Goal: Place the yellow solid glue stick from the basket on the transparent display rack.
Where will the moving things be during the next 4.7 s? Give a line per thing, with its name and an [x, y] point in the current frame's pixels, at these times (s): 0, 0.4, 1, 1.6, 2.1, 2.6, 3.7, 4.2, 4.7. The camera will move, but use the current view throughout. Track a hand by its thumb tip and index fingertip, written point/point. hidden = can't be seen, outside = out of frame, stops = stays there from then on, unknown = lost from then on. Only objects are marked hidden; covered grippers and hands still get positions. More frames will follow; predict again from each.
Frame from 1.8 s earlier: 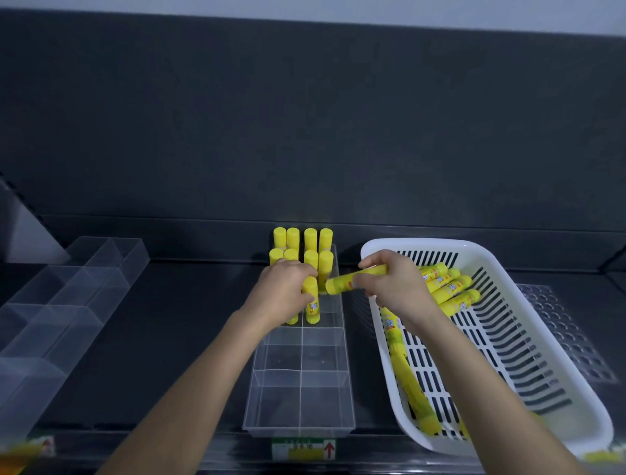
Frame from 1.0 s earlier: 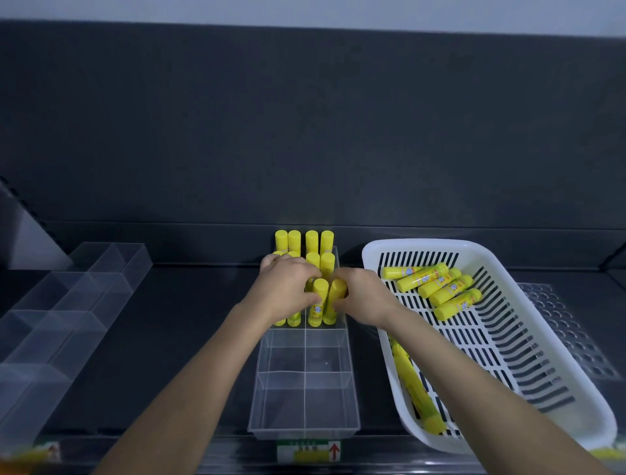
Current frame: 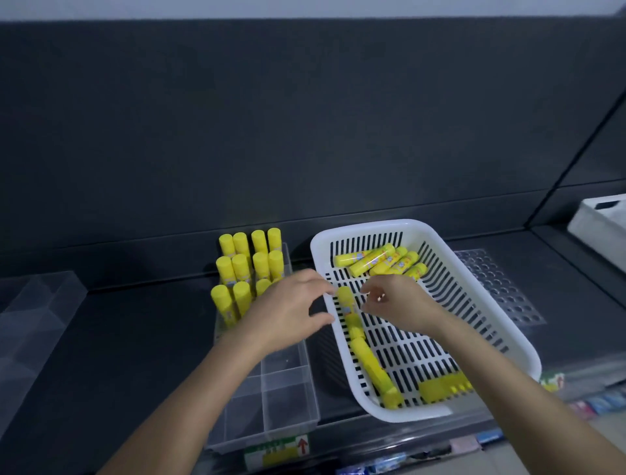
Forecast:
yellow glue stick: [348, 309] [353, 317] [358, 328] [343, 284] [292, 289] [225, 326] [226, 347] stops
yellow glue stick: [377, 372] [377, 372] [377, 372] [379, 375] [370, 315] [260, 318] [242, 354] [245, 343] [245, 343]
yellow glue stick: [445, 386] [445, 386] [447, 344] [389, 328] [400, 291] [288, 300] [256, 317] [265, 338] [271, 341]
left hand: [335, 312]/[338, 284] [374, 317]/[367, 304] [380, 312]/[379, 282] [351, 247]/[357, 263] [298, 258]/[299, 262] [238, 314]/[230, 299] [259, 308]/[256, 286] [272, 321]/[271, 301] [279, 328]/[277, 302]
right hand: [359, 301]/[359, 290] [431, 369]/[422, 353] [427, 357]/[421, 345] [355, 356]/[368, 348] [360, 296]/[369, 294] [262, 293]/[267, 287] [250, 328]/[240, 323] [318, 309]/[317, 281] [324, 306]/[329, 307]

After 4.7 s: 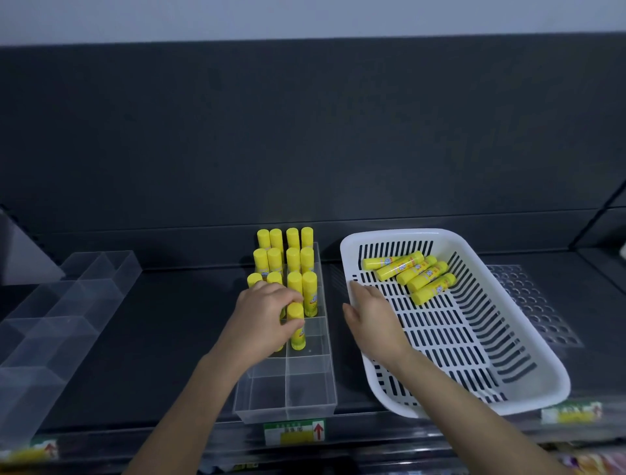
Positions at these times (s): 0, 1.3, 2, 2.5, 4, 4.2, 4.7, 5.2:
yellow glue stick: [379, 262] hidden hidden [371, 257] [215, 315] [207, 320] [185, 341] [189, 346]
yellow glue stick: [399, 265] [406, 263] [398, 254] [364, 235] [236, 320] [228, 323] [207, 344] [211, 350]
yellow glue stick: [416, 270] [419, 267] [413, 274] [418, 261] [307, 330] [308, 325] stops
yellow glue stick: [427, 276] [418, 281] [424, 275] [436, 273] [325, 290] [338, 291] [263, 352] [252, 368]
left hand: [305, 316]/[305, 293] [391, 273]/[389, 263] [391, 270]/[387, 270] [381, 256]/[375, 256] [240, 320]/[243, 302] [232, 326]/[233, 309] [210, 345]/[210, 331] [213, 355]/[211, 339]
right hand: [348, 302]/[352, 303] [442, 292]/[421, 275] [428, 285]/[420, 278] [412, 254]/[417, 259] [305, 309]/[307, 284] [311, 269]/[309, 267] [245, 353]/[241, 326] [239, 372]/[235, 334]

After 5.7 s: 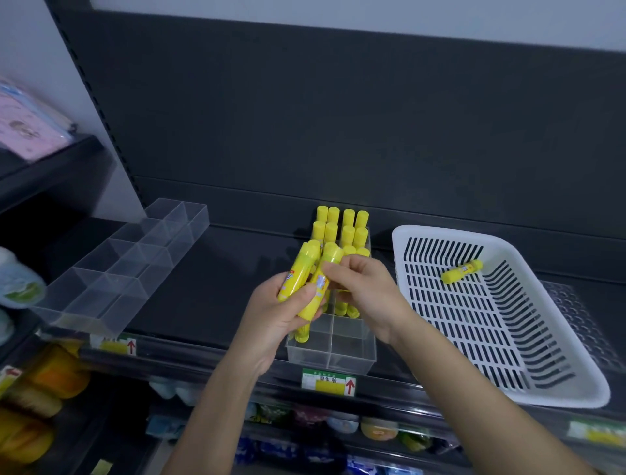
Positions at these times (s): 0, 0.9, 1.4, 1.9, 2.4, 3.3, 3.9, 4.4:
yellow glue stick: [298, 271] [315, 310] [318, 318] stops
yellow glue stick: [320, 281] [364, 301] [362, 320] [340, 324] stops
yellow glue stick: [462, 271] [462, 271] [462, 271] [462, 271] [462, 271] [439, 264] [379, 293] [357, 326]
left hand: [317, 285]/[319, 281] [328, 312]/[324, 295] [323, 319]/[328, 295] [324, 323]/[326, 296] [348, 291]/[344, 273] [332, 274]/[332, 265] [284, 299]/[282, 284] [291, 314]/[303, 322]
right hand: [322, 264]/[326, 277] [366, 298]/[370, 296] [358, 321]/[364, 306] [337, 324]/[336, 305] [390, 288]/[387, 274] [456, 271]/[442, 259] [376, 291]/[381, 281] [356, 324]/[353, 313]

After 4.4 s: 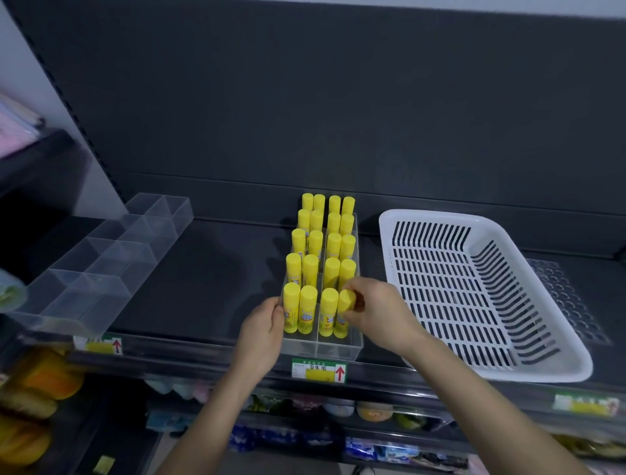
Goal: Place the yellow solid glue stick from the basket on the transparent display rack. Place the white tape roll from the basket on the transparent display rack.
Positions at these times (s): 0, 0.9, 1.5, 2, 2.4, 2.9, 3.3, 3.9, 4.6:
white slotted basket: [476, 294] [476, 294] [470, 297] [500, 291] [584, 306] outside outside outside outside
left hand: [278, 305]/[291, 312] [385, 279]/[374, 249] [404, 289]/[396, 269] [423, 280]/[433, 258] [477, 278]/[484, 261] outside outside outside outside
right hand: [343, 312]/[339, 301] [447, 298]/[444, 277] [540, 296]/[538, 283] [588, 302]/[574, 278] outside outside outside outside outside

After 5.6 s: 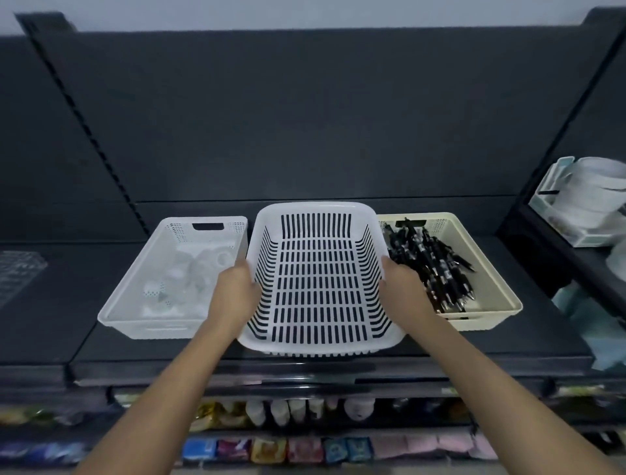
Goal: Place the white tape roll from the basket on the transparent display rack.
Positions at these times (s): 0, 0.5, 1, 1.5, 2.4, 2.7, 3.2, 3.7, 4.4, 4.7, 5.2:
small white basket with handle slots: [179, 277] [179, 277] [179, 277] [182, 277] [160, 279] [157, 279] [114, 272] [32, 295] outside outside outside
left hand: [248, 279]/[251, 276] [242, 274]/[234, 249] [183, 274]/[171, 255] [134, 272]/[131, 263] [115, 274]/[123, 265] [109, 289]/[130, 265] [61, 292]/[71, 261] outside outside outside outside
right hand: [387, 275]/[382, 273] [366, 272]/[355, 256] [286, 271]/[285, 247] [225, 259]/[226, 245] [198, 279]/[188, 274] [191, 285]/[179, 264] [162, 275]/[140, 248] [91, 292]/[70, 262] outside outside outside

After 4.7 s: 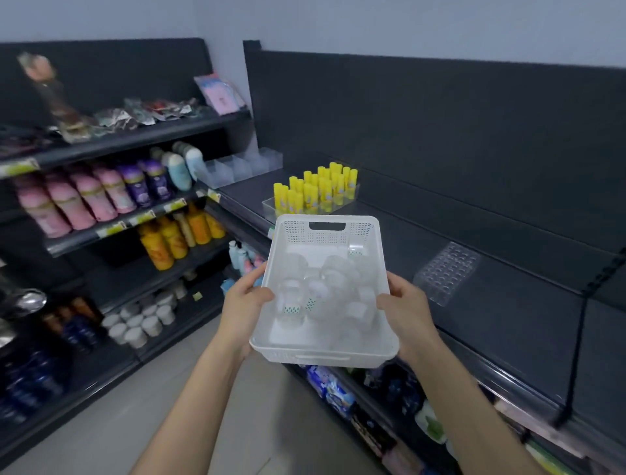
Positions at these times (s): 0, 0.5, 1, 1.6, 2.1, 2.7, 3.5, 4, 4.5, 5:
small white basket with handle slots: [325, 291] [245, 233] [214, 190] [214, 170] [245, 165] [265, 174] [276, 183] [274, 177] stops
white tape roll: hidden hidden hidden hidden hidden hidden hidden hidden [264, 156] [258, 139]
left hand: [274, 300]/[281, 259] [208, 242]/[214, 209] [184, 193]/[189, 169] [187, 167]/[201, 151] [221, 161]/[234, 148] [246, 165]/[257, 159] [260, 176]/[275, 168] [253, 161]/[258, 151] [246, 154]/[252, 144] [255, 146]/[261, 140]
right hand: [375, 303]/[361, 272] [283, 240]/[273, 218] [249, 196]/[239, 177] [233, 182]/[231, 166] [259, 176]/[259, 163] [277, 181]/[277, 172] [281, 181]/[288, 179] [258, 179]/[272, 174] [258, 152]/[271, 155] [252, 140]/[260, 138]

